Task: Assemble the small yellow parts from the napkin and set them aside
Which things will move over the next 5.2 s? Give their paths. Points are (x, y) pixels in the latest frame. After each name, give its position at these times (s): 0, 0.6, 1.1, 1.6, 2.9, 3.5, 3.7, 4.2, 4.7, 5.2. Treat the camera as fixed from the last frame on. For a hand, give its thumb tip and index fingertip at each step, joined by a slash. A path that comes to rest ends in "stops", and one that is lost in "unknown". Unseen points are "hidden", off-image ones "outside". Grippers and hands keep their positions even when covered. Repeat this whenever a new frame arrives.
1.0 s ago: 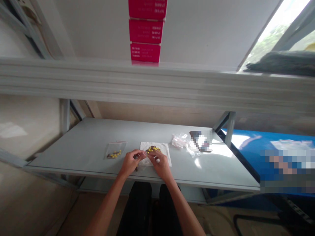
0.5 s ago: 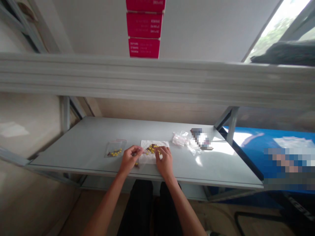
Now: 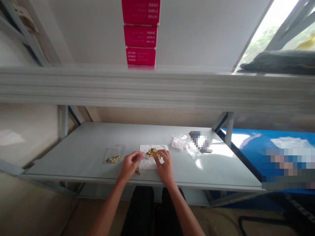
small clear zip bag: (140, 165) (141, 164) (144, 164) (148, 165) (145, 166) (146, 167) (145, 167) stops
left hand: (144, 154)/(145, 154) (144, 156)/(145, 157) (145, 157)/(146, 157) (147, 160)/(146, 157) (146, 157)/(145, 158) (147, 158)/(146, 160) stops
right hand: (155, 154)/(151, 155) (148, 159)/(146, 158) (152, 157)/(151, 152) (153, 155)/(153, 152) (148, 158)/(147, 159) (148, 158)/(147, 160) (148, 158)/(147, 160) (148, 158)/(148, 160) (149, 159)/(147, 163) (148, 159)/(148, 165)

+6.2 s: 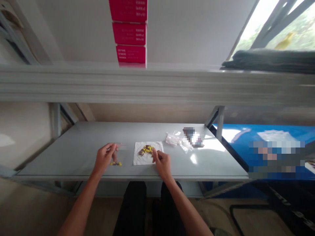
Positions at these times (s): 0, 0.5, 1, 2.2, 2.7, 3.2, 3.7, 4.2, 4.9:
small clear zip bag: (116, 155) (113, 152) (108, 154) stops
small clear zip bag: hidden hidden (176, 139) (139, 156) (134, 160) (131, 161) (132, 162) (130, 160) (133, 162)
left hand: (117, 146)/(119, 150) (111, 148)/(112, 142) (143, 149)/(147, 146) (137, 155)/(140, 148) (135, 153)/(135, 150) (133, 151)/(131, 149) (134, 152)/(133, 150) (132, 151)/(130, 147) (135, 153)/(134, 150)
right hand: (155, 149)/(154, 160) (177, 136)/(173, 133) (173, 141)/(170, 141) (143, 152)/(141, 154) (146, 151)/(141, 149) (142, 151)/(139, 151) (136, 152)/(135, 153) (137, 153)/(134, 154) (142, 151)/(139, 150)

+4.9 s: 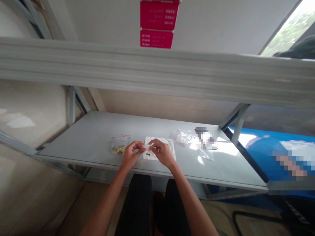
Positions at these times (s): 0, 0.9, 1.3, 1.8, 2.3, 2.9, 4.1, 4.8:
small clear zip bag: (143, 157) (142, 153) (141, 152) (139, 153) (142, 151) (144, 154) (142, 152) (140, 150)
left hand: (145, 148)/(144, 145) (145, 147)/(144, 143) (145, 146)/(144, 144) (144, 146)/(142, 144) (143, 145)/(144, 146) (145, 147)/(147, 151) (143, 145)/(144, 141) (140, 143)/(141, 142)
right hand: (152, 147)/(149, 146) (150, 145)/(149, 146) (147, 147)/(146, 148) (147, 151)/(146, 151) (168, 147)/(166, 147) (165, 148)/(162, 148) (154, 144)/(150, 143) (148, 149)/(146, 152)

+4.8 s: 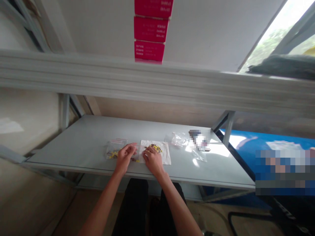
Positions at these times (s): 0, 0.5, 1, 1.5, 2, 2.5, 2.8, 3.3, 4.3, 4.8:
small clear zip bag: (136, 154) (140, 160) (140, 160) (139, 162) (139, 160) (139, 159) (139, 159) (140, 160) (145, 163) (151, 164)
left hand: (135, 147)/(136, 146) (142, 152)/(143, 149) (142, 152)/(142, 149) (141, 152)/(140, 150) (139, 150)/(137, 150) (139, 150)/(138, 148) (140, 150)/(139, 148) (140, 151)/(140, 147) (141, 152)/(140, 153) (149, 153)/(149, 151)
right hand: (144, 153)/(142, 156) (147, 151)/(144, 153) (146, 154)/(143, 155) (149, 154)/(146, 152) (150, 151)/(148, 151) (151, 150)/(149, 152) (152, 147)/(149, 150) (151, 148)/(148, 150) (148, 153)/(149, 154) (154, 151)/(153, 154)

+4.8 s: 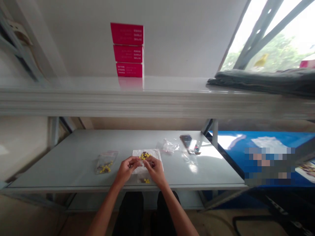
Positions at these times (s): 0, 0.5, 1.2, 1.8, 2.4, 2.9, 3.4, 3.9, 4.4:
small clear zip bag: (143, 173) (141, 176) (141, 175) (140, 174) (140, 174) (140, 175) (139, 177) (141, 176) (123, 171)
left hand: (140, 162)/(140, 160) (140, 164)/(141, 165) (139, 163)/(139, 167) (139, 162)/(139, 165) (140, 164)/(140, 165) (141, 165)/(141, 166) (142, 165)/(140, 168) (140, 165)/(140, 167) (122, 160)/(123, 163)
right hand: (144, 160)/(144, 163) (141, 165)/(141, 167) (141, 164)/(141, 166) (142, 163)/(142, 165) (144, 163)/(143, 166) (144, 164)/(144, 170) (143, 165)/(143, 171) (144, 164)/(143, 172) (146, 160)/(144, 169)

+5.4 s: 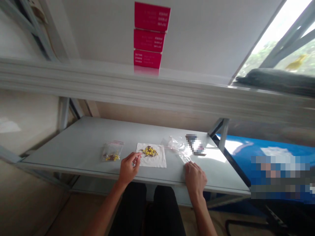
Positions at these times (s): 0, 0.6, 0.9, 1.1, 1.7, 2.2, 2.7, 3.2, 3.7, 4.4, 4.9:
small clear zip bag: (186, 158) (134, 154) (139, 158) (138, 157) (138, 158) (138, 157) (141, 159) (134, 154) (140, 157) (138, 157) (140, 158)
left hand: (140, 158)/(143, 156) (140, 152)/(137, 147) (142, 159)/(139, 149) (143, 159)/(138, 152) (139, 155)/(138, 151) (142, 156)/(141, 150) (145, 161)/(145, 153) (136, 152)/(136, 148) (143, 158)/(143, 152) (140, 155)/(139, 151) (144, 159)/(143, 154)
right hand: (189, 165)/(186, 164) (154, 158)/(150, 157) (144, 156)/(142, 155) (146, 156)/(144, 159) (149, 156)/(145, 156) (150, 157)/(146, 153) (148, 156)/(146, 157) (155, 155)/(152, 153) (149, 156)/(147, 156) (153, 156)/(150, 153) (147, 157)/(144, 157)

